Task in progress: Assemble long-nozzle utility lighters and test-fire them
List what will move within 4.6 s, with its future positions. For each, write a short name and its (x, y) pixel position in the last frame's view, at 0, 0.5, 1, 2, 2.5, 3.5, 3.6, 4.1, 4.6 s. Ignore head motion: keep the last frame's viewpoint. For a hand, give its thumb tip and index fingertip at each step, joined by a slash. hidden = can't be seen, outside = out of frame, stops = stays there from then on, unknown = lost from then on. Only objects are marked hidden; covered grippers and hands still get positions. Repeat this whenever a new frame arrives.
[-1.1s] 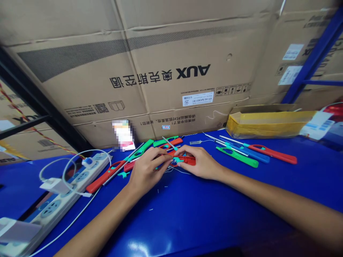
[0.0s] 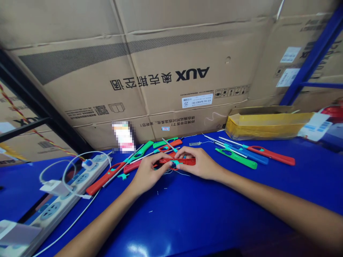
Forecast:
right hand: (176, 167)/(175, 161) (176, 168)/(176, 162) (177, 168)/(175, 161) (174, 167)/(174, 165) (188, 148)/(178, 169) (185, 152)/(180, 168) (185, 152)/(181, 167) (183, 153)/(186, 167) (184, 157)/(187, 166)

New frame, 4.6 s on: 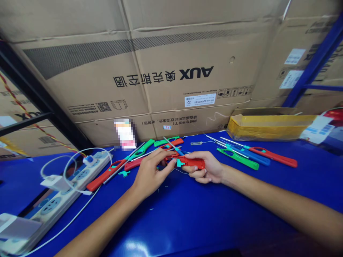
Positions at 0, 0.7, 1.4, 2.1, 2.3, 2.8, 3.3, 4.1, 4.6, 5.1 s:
left hand: (174, 159)/(178, 155) (170, 157)/(173, 149) (177, 166)/(181, 160) (172, 162)/(174, 161) (172, 162)/(173, 162) (170, 162)/(174, 161) (170, 161)/(172, 162) (175, 164)/(179, 161) (174, 163)/(175, 159) (174, 164)/(178, 159)
right hand: (186, 156)/(189, 164) (180, 162)/(177, 163) (180, 160)/(175, 162) (180, 159)/(172, 161) (180, 159)/(173, 161) (180, 156)/(176, 163) (180, 158)/(176, 164) (181, 156)/(177, 163) (180, 159)/(180, 164) (180, 160)/(180, 165)

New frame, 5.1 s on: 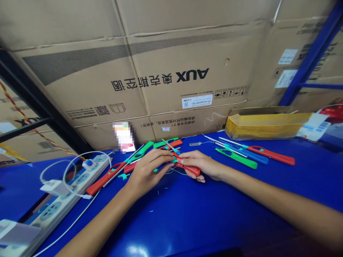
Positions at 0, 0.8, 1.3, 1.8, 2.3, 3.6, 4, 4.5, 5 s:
left hand: (173, 165)/(177, 161) (171, 165)/(177, 160) (172, 165)/(175, 162) (173, 166)/(177, 164) (172, 166)/(175, 164) (175, 165)/(177, 161) (174, 164)/(174, 155) (175, 166)/(174, 161) (177, 165)/(176, 162)

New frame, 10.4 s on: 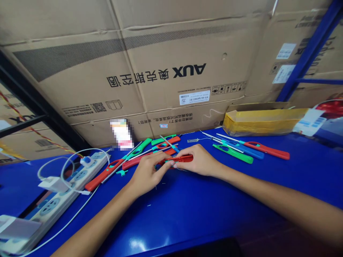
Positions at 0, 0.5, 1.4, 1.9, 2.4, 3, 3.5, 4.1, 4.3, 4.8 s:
right hand: (172, 166)/(173, 164) (171, 165)/(174, 159) (175, 167)/(179, 166) (176, 165)/(179, 163) (176, 164)/(179, 163) (175, 164)/(178, 163) (175, 164)/(179, 163) (176, 164)/(180, 164) (176, 163)/(180, 163) (175, 164)/(180, 160)

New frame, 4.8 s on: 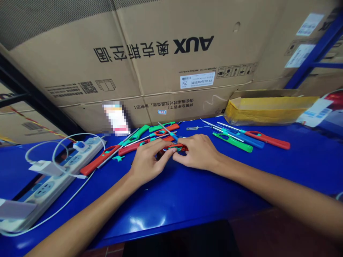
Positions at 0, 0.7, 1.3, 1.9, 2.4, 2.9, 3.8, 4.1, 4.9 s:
left hand: (174, 149)/(176, 146) (174, 150)/(176, 145) (168, 145)/(169, 135) (165, 143)/(165, 135) (165, 144)/(165, 138) (171, 150)/(177, 147) (166, 146)/(173, 146) (166, 147)/(173, 148) (168, 148)/(174, 148)
right hand: (173, 151)/(178, 148) (174, 151)/(178, 146) (180, 144)/(183, 145) (174, 146)/(181, 148) (174, 147)/(184, 152) (175, 147)/(180, 150) (172, 157)/(172, 146) (173, 154)/(172, 148) (172, 152)/(174, 153)

